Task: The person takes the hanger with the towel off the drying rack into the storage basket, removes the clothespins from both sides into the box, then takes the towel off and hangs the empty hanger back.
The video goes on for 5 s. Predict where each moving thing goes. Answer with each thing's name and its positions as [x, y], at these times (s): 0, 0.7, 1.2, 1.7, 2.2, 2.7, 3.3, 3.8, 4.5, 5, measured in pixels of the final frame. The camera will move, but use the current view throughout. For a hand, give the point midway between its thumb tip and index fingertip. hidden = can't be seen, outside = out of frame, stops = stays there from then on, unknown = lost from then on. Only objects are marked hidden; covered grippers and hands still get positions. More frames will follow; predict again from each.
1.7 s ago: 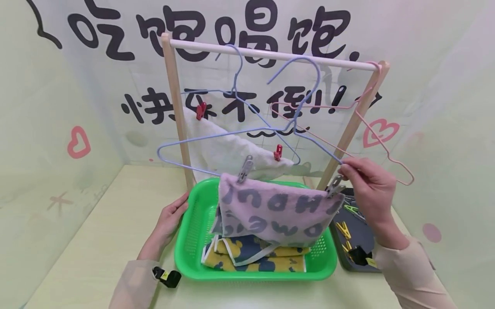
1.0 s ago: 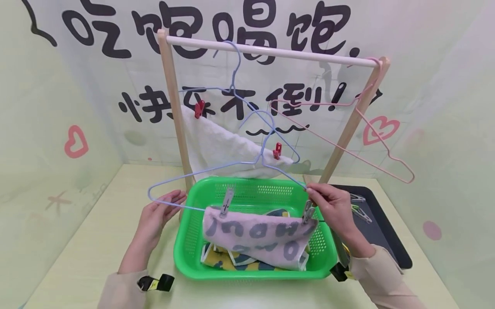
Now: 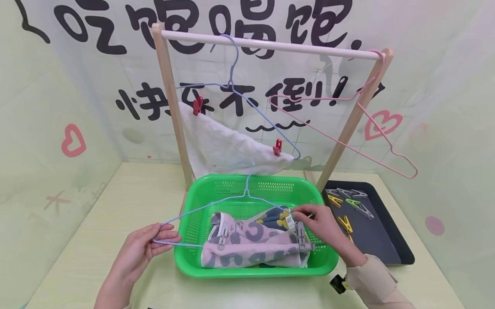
gray clothespin: [301, 234] [300, 234] [319, 214] [365, 227] [366, 245] stops
gray clothespin: [222, 235] [221, 235] [222, 234] [222, 232] [222, 231] [224, 230] [226, 229] [229, 232] [229, 228] [277, 206]
right hand: [285, 213] [292, 223] [313, 206] [355, 224] [353, 239] [340, 206] [243, 216] [225, 223] [223, 217] [270, 198]

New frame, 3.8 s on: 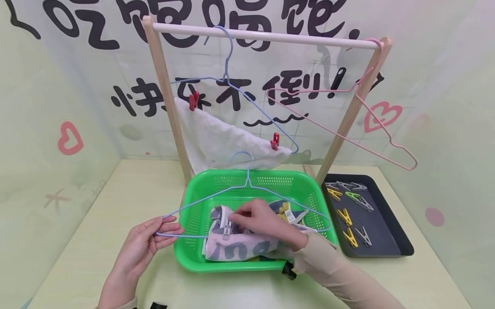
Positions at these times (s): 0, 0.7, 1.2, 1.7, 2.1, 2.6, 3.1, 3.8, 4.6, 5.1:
blue wire hanger: [246, 186] [246, 184] [246, 184] [246, 184] [246, 184] [245, 184] [243, 178] [239, 168] [223, 152] [230, 157]
pink patterned towel: [247, 242] [244, 244] [247, 241] [250, 239] [252, 237] [252, 236] [253, 234] [251, 231] [250, 219] [252, 223]
gray clothespin: [227, 227] [226, 224] [274, 201] [357, 208] [373, 228] [369, 225] stops
right hand: [223, 219] [221, 213] [268, 193] [347, 204] [365, 223] [361, 224] [343, 204] [291, 212] [290, 224] [292, 198]

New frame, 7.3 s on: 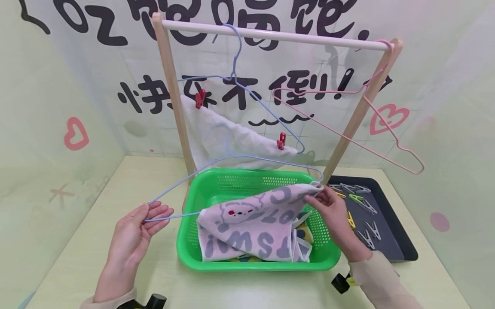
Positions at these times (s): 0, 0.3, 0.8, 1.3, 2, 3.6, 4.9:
blue wire hanger: [229, 156] [225, 153] [219, 151] [228, 163] [260, 185] hidden [332, 91]
pink patterned towel: [254, 223] [254, 221] [253, 225] [251, 238] stops
left hand: [148, 203] [144, 202] [141, 201] [143, 205] [171, 214] [185, 182] [185, 183]
right hand: [300, 194] [295, 203] [298, 227] [301, 203] [320, 219] unknown

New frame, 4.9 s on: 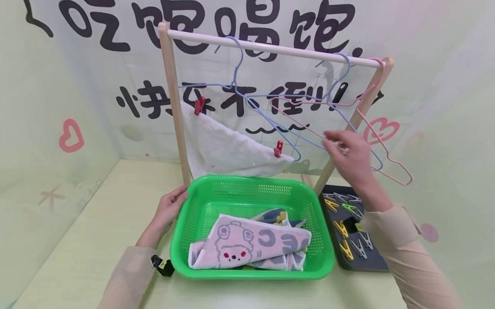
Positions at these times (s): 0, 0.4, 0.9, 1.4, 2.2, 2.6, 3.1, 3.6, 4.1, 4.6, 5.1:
blue wire hanger: [234, 88] [234, 88] [234, 87] [253, 67] [317, 43] [363, 5] [307, 90] [266, 146] [255, 165] [248, 182] [240, 177]
white towel: [225, 149] [225, 149] [227, 150] [244, 142] [273, 143] [275, 138] [257, 199] [243, 224] [241, 232] [240, 236] [240, 237]
red clothespin: [278, 149] [278, 149] [281, 148] [307, 137] [380, 136] [407, 134] [363, 174] [320, 206] [308, 217] [307, 225] [305, 210]
red clothespin: [200, 106] [200, 106] [202, 107] [213, 92] [232, 81] [235, 54] [215, 129] [209, 171] [203, 195] [199, 219] [193, 218]
right hand: [317, 137] [272, 133] [273, 128] [301, 114] [383, 104] [416, 98] [355, 146] [308, 185] [293, 197] [289, 208] [297, 207]

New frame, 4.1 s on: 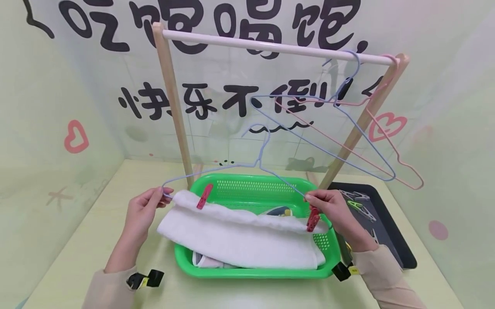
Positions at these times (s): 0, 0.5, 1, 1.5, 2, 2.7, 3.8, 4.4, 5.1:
blue wire hanger: [258, 166] [251, 184] [243, 178] [244, 181] [240, 177] stops
red clothespin: [313, 219] [313, 228] [310, 212] [313, 217] [346, 202] [359, 220] [356, 224] stops
red clothespin: [205, 197] [201, 221] [196, 220] [197, 222] [195, 218] stops
left hand: [163, 189] [159, 215] [153, 222] stops
right hand: [297, 198] [294, 210] [301, 209] [306, 208] [340, 194] [347, 214] [345, 218] [306, 196] [229, 202]

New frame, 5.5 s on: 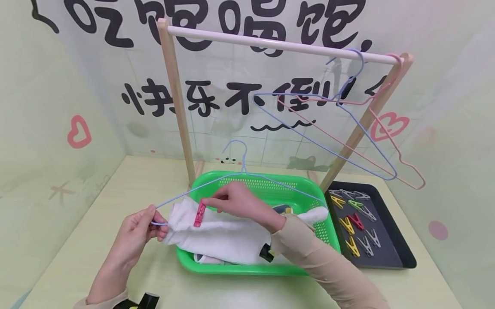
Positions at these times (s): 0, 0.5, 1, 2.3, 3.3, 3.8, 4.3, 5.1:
blue wire hanger: [244, 172] [246, 173] [243, 171] [243, 171] [241, 169] [240, 161] [241, 154] [241, 151]
white towel: [228, 237] [228, 237] [232, 237] [245, 234] [245, 233] [247, 230] stops
red clothespin: [200, 214] [200, 216] [218, 200] [363, 215] [376, 239] [384, 252] [384, 252] hidden
left hand: [154, 215] [155, 215] [155, 214] [155, 211] [154, 209] [152, 207] [152, 204] [153, 199]
right hand: [200, 206] [197, 204] [215, 190] [353, 215] [372, 248] [348, 220] [306, 199] [308, 189]

